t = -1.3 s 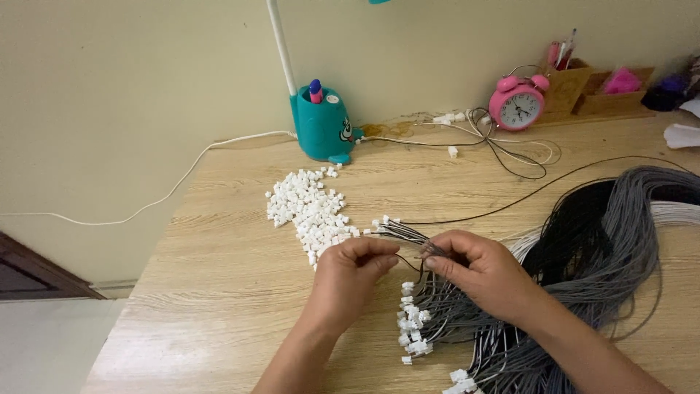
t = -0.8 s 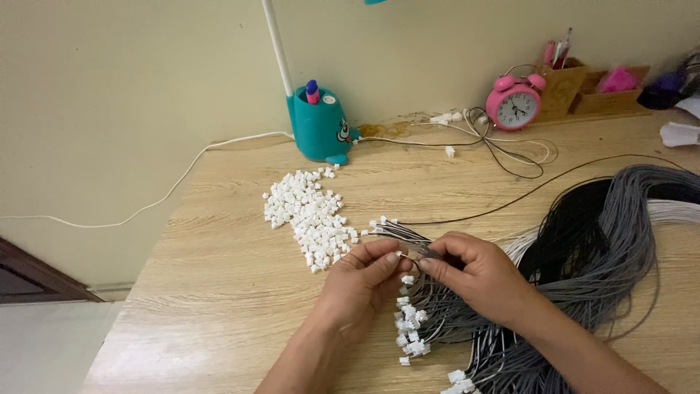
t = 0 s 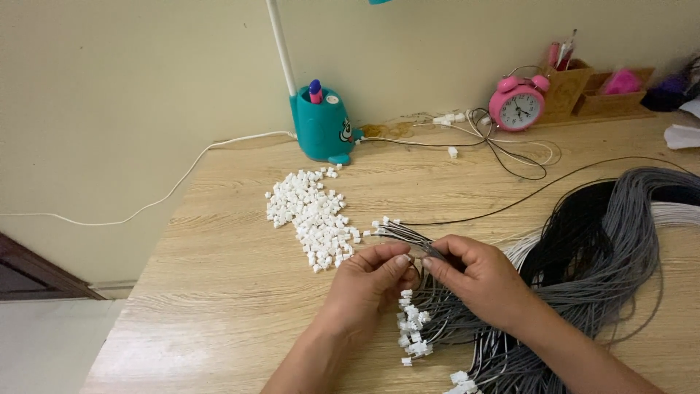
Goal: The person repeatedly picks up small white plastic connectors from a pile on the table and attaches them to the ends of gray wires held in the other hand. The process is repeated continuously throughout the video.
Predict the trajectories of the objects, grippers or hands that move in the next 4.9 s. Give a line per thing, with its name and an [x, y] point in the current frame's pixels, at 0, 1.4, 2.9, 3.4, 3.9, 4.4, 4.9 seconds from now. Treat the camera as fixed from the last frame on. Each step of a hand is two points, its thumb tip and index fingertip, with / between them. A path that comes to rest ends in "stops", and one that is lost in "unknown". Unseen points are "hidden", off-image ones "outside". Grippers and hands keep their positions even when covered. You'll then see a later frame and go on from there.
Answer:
bundle of gray wires: [433, 252] [435, 261] [439, 248] [432, 259] [437, 252] [438, 253] [445, 242]
small white plastic connector: [409, 258] hidden [409, 297] hidden hidden hidden hidden
left hand: [405, 261]/[406, 250] [404, 250]/[401, 264] [410, 273]/[412, 276] [419, 259]/[422, 262] [370, 236]/[374, 229] [373, 229]/[371, 224] [386, 220]/[388, 225]
right hand: [425, 262]/[425, 267] [426, 269]/[437, 272] [428, 263]/[423, 268] [425, 274]/[420, 275] [427, 262]/[428, 268] [427, 264]/[432, 269] [437, 249]/[435, 260]

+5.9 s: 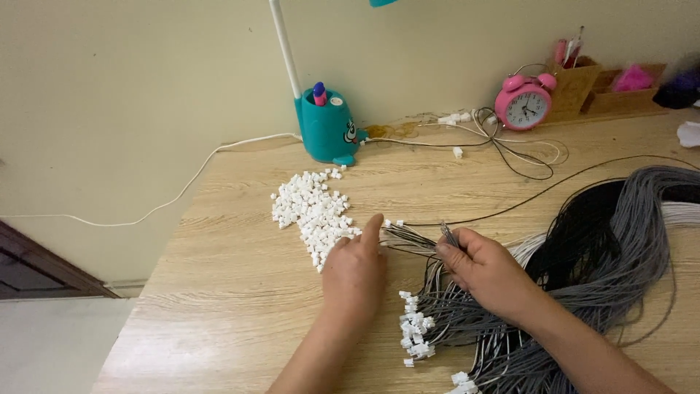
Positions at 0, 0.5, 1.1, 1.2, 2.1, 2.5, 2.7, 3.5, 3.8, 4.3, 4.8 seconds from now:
bundle of gray wires: [451, 239] [449, 239] [451, 239] [448, 240] [448, 246] [446, 249] [446, 252] [447, 251] [446, 253] [451, 251] [452, 250]
small white plastic connector: hidden [399, 233] [391, 252] [390, 256] [410, 254] hidden hidden hidden hidden [411, 254] [414, 255]
left hand: [377, 258]/[376, 220] [407, 244]/[399, 229] [387, 241]/[392, 246] [385, 238]/[393, 246] [408, 254]/[415, 246] [415, 255]/[419, 257] [412, 252]/[414, 261] [412, 255]/[414, 255] [411, 252]/[414, 257] [406, 255]/[412, 247] [409, 257]/[413, 249]
right hand: [442, 242]/[438, 255] [441, 244]/[436, 256] [439, 247]/[422, 228] [436, 248]/[424, 227] [434, 252]/[433, 262] [432, 255]/[433, 262] [429, 263]/[429, 261] [430, 264]/[433, 261] [431, 260]/[431, 264] stops

